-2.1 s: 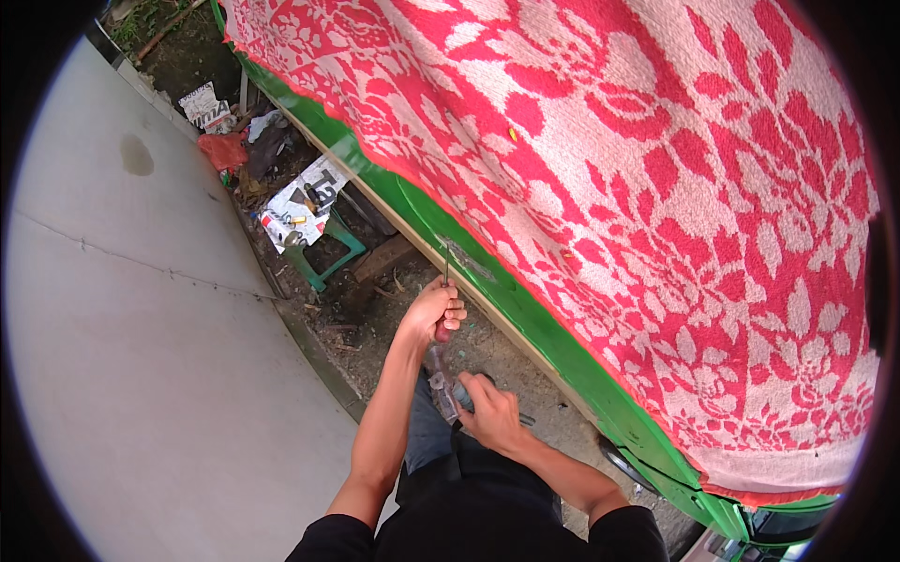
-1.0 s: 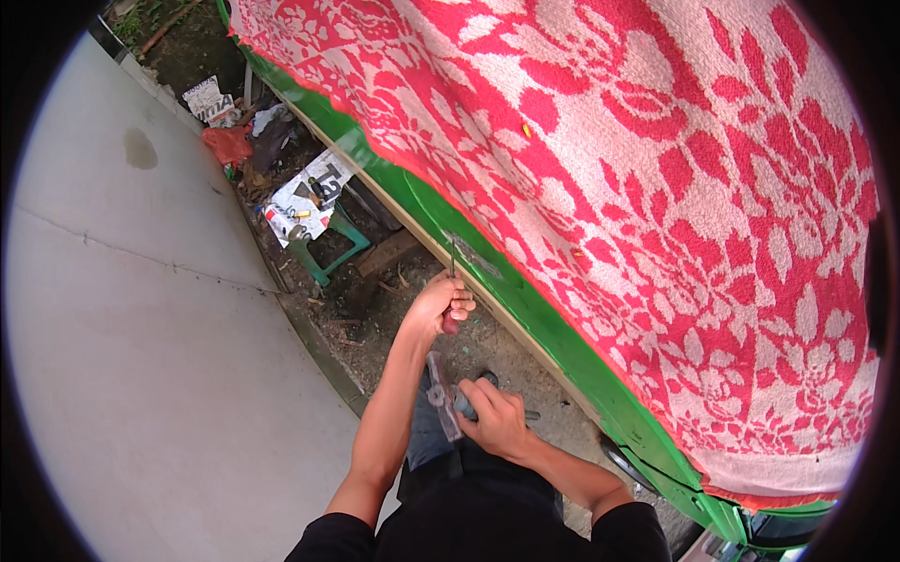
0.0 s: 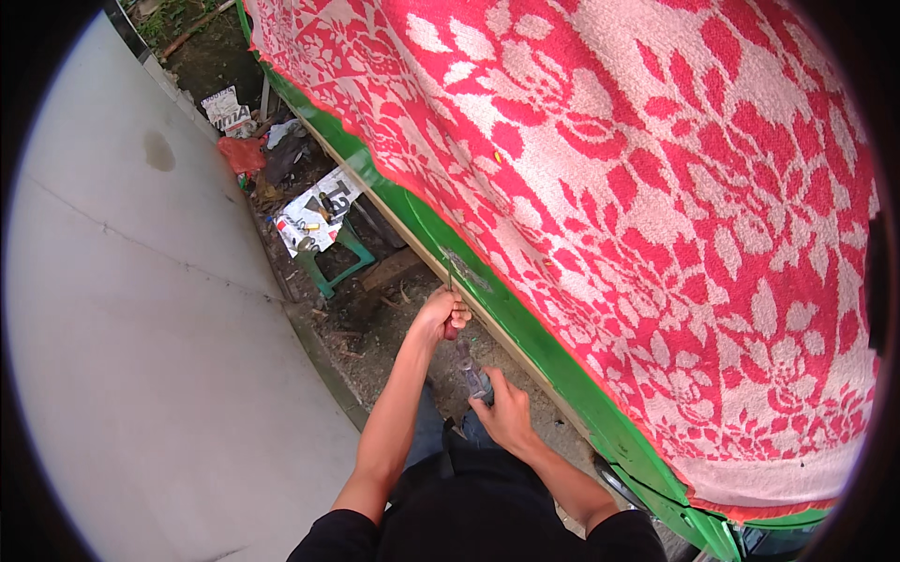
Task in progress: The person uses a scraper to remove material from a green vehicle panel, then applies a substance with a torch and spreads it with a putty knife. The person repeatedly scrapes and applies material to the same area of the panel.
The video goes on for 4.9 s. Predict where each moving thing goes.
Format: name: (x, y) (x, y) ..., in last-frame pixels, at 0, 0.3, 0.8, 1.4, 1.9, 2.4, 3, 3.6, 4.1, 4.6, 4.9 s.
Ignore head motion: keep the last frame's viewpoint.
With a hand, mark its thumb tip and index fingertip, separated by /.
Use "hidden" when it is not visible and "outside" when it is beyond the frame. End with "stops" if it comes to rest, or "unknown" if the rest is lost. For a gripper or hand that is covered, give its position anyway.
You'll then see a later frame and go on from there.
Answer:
red-handled screwdriver: (451, 299) (451, 293) (449, 286) (448, 286) (448, 285) (423, 300) (433, 295) (422, 309) (414, 275) (434, 301) (438, 299)
metal hammer: (474, 375) (473, 366) (456, 352) (457, 349) (457, 364) (477, 355) (483, 359) stops
left hand: (462, 300)/(455, 292) (463, 293)/(455, 289) (460, 284)/(447, 285) (461, 282)/(451, 281) (460, 283)/(450, 282) (431, 303)/(427, 298) (444, 300)/(440, 294) (432, 321)/(427, 312) (429, 284)/(423, 273) (448, 308)/(441, 300) (448, 305)/(442, 296)
right hand: (470, 397)/(481, 372) (470, 389)/(481, 361) (461, 367)/(467, 338) (466, 376)/(470, 347) (463, 380)/(465, 349) (473, 375)/(481, 349) (475, 381)/(485, 356) (485, 375)/(495, 356) (481, 378)/(490, 362) (479, 371)/(488, 358) (477, 370)/(486, 359)

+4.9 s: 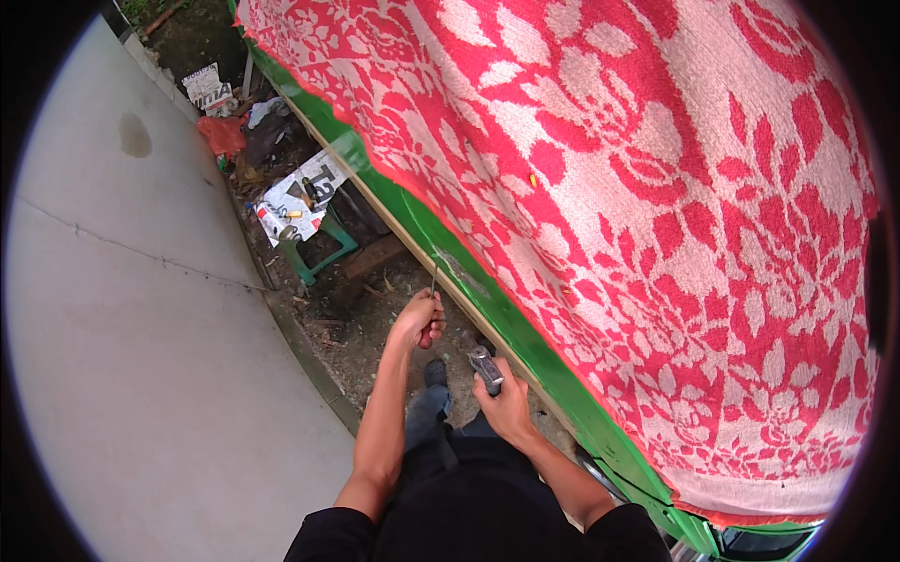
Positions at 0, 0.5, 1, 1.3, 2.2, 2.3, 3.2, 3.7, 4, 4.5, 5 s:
red-handled screwdriver: (430, 299) (434, 299) (437, 301) (438, 303) (432, 296) (436, 299) (434, 292) (450, 312) (451, 312) (449, 300) (446, 296)
metal hammer: (485, 367) (483, 366) (487, 367) (485, 366) (481, 361) (480, 360) (483, 363) (484, 362) (482, 367) (465, 405) (466, 369)
left hand: (441, 305)/(435, 296) (446, 304)/(439, 295) (450, 308)/(442, 298) (451, 308)/(443, 299) (444, 300)/(437, 290) (448, 305)/(441, 295) (448, 296)/(441, 288) (461, 317)/(454, 308) (464, 314)/(458, 304) (461, 298)/(453, 295) (461, 296)/(453, 291)
right hand: (474, 379)/(484, 367) (473, 379)/(483, 369) (477, 379)/(486, 368) (474, 378)/(484, 367) (472, 373)/(480, 363) (471, 371)/(479, 362) (473, 373)/(481, 365) (475, 373)/(482, 367) (474, 380)/(481, 370) (466, 412)/(473, 387) (469, 391)/(475, 364)

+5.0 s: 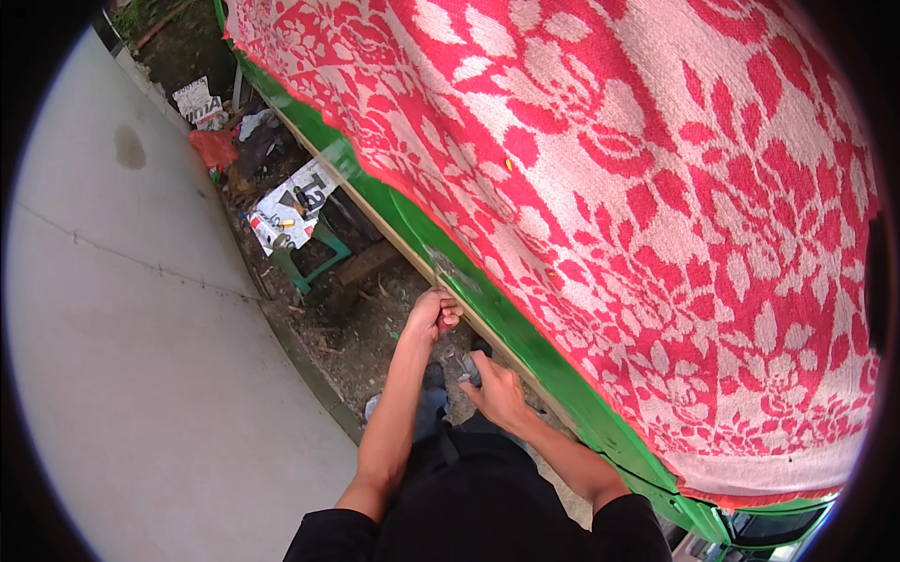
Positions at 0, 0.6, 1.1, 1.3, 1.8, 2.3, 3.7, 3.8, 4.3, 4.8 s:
red-handled screwdriver: (439, 295) (433, 300) (434, 302) (436, 299) (437, 297) (441, 296) (457, 315) (458, 316) (463, 323) (467, 323)
metal hammer: (461, 365) (476, 376) (475, 375) (476, 375) (477, 372) (480, 366) (488, 357) (490, 358) (496, 364) (495, 370)
left hand: (453, 295)/(445, 291) (445, 302)/(438, 295) (449, 305)/(442, 296) (450, 303)/(442, 295) (452, 299)/(444, 294) (455, 297)/(445, 292) (469, 316)/(460, 310) (470, 316)/(461, 310) (474, 323)/(472, 316) (479, 316)/(478, 308)
right hand: (465, 387)/(470, 360) (470, 397)/(479, 372) (468, 393)/(477, 370) (469, 392)/(478, 370) (469, 388)/(478, 371) (474, 380)/(480, 367) (483, 374)/(492, 365) (484, 375)/(493, 365) (488, 378)/(498, 366) (487, 387)/(496, 376)

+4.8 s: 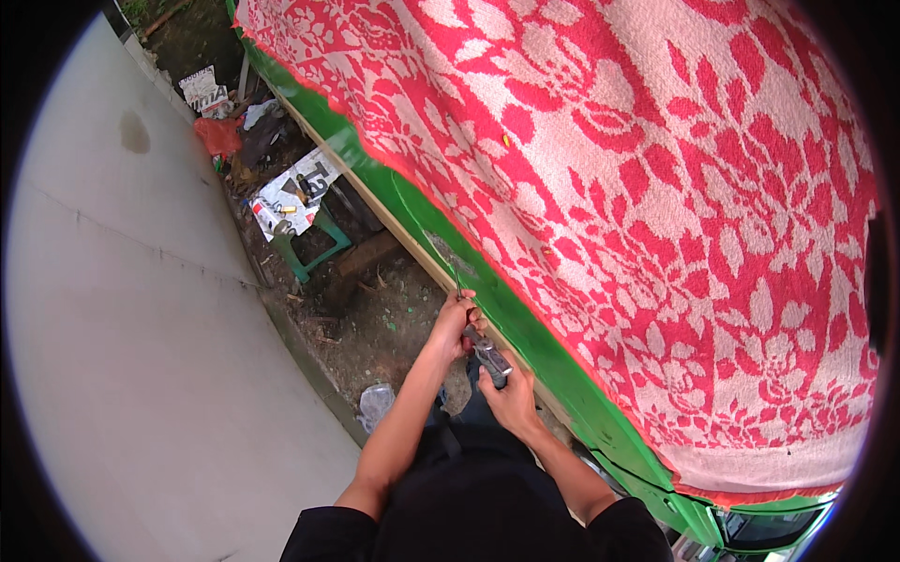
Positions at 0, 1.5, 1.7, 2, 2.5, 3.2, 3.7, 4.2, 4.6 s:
red-handled screwdriver: (463, 309) (447, 303) (442, 294) (448, 297) stops
metal hammer: (489, 355) (461, 400) (458, 370) (458, 366) (443, 379) (456, 368) (444, 383) (463, 365) (461, 367)
left hand: (475, 302)/(474, 294) (462, 306)/(458, 289) (455, 295)/(454, 284) (461, 300)/(458, 286) stops
right hand: (481, 372)/(490, 361) (463, 406)/(471, 376) (465, 379)/(475, 355) (463, 388)/(469, 357) (452, 402)/(460, 373) (460, 394)/(466, 362) (451, 403)/(457, 373) (467, 388)/(475, 361) (464, 393)/(473, 365)

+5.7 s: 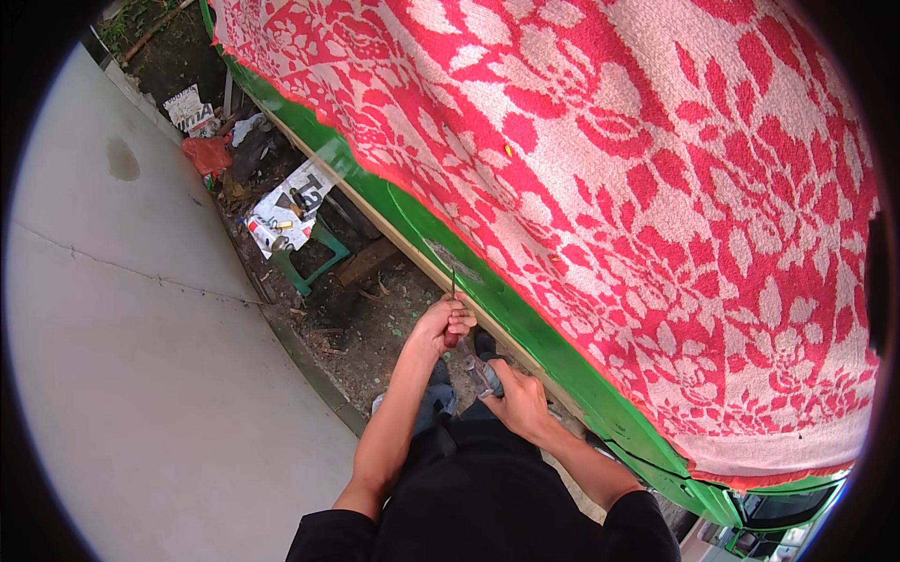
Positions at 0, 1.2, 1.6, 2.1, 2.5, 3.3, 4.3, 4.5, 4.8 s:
metal hammer: (481, 375) (470, 400) (472, 393) (484, 384) (484, 368) (492, 388) (496, 374) (496, 412) (484, 369)
left hand: (466, 305)/(464, 294) (468, 307)/(465, 291) (466, 301)/(460, 289) (474, 310)/(468, 295) (482, 316)/(474, 302) (478, 308)/(470, 296) (480, 306)/(473, 292) (477, 304)/(471, 289) (463, 290)/(457, 278)
right hand: (480, 395)/(489, 366) (475, 417)/(482, 386) (477, 414)/(482, 384) (480, 408)/(487, 377) (478, 398)/(486, 363) (489, 413)/(500, 387) (489, 398)/(500, 371) (487, 407)/(495, 384) (485, 392)/(493, 364)

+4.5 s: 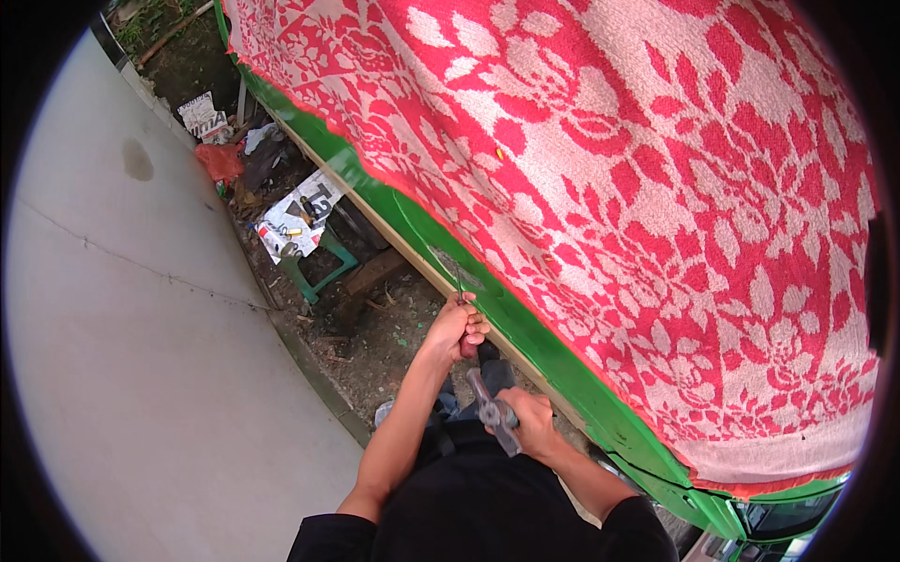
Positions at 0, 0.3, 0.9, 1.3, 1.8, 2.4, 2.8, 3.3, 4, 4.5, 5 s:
red-handled screwdriver: (464, 309) (454, 296) (456, 305) (451, 297) (446, 290) (439, 286) (443, 289) (457, 316) (465, 313) (457, 305) (469, 312)
metal hammer: (494, 414) (483, 372) (485, 418) (479, 388) (475, 367) (470, 364) (473, 371) (485, 381) (499, 409) (492, 381) (501, 392)
left hand: (478, 309)/(473, 295) (466, 296)/(460, 285) (470, 306)/(464, 292) (464, 297)/(457, 287) (459, 289)/(452, 279) (450, 286)/(444, 276) (455, 290)/(449, 281) (474, 315)/(468, 302) (484, 318)/(480, 301) (475, 305)/(471, 290) (487, 316)/(482, 301)
right hand: (485, 410)/(494, 386) (484, 395)/(493, 367) (482, 413)/(489, 394) (478, 400)/(484, 374) (479, 383)/(485, 359) (471, 385)/(479, 356) (475, 386)/(479, 361) (479, 405)/(489, 377) (488, 423)/(499, 397) (492, 410)/(505, 384) (492, 416)/(506, 385)

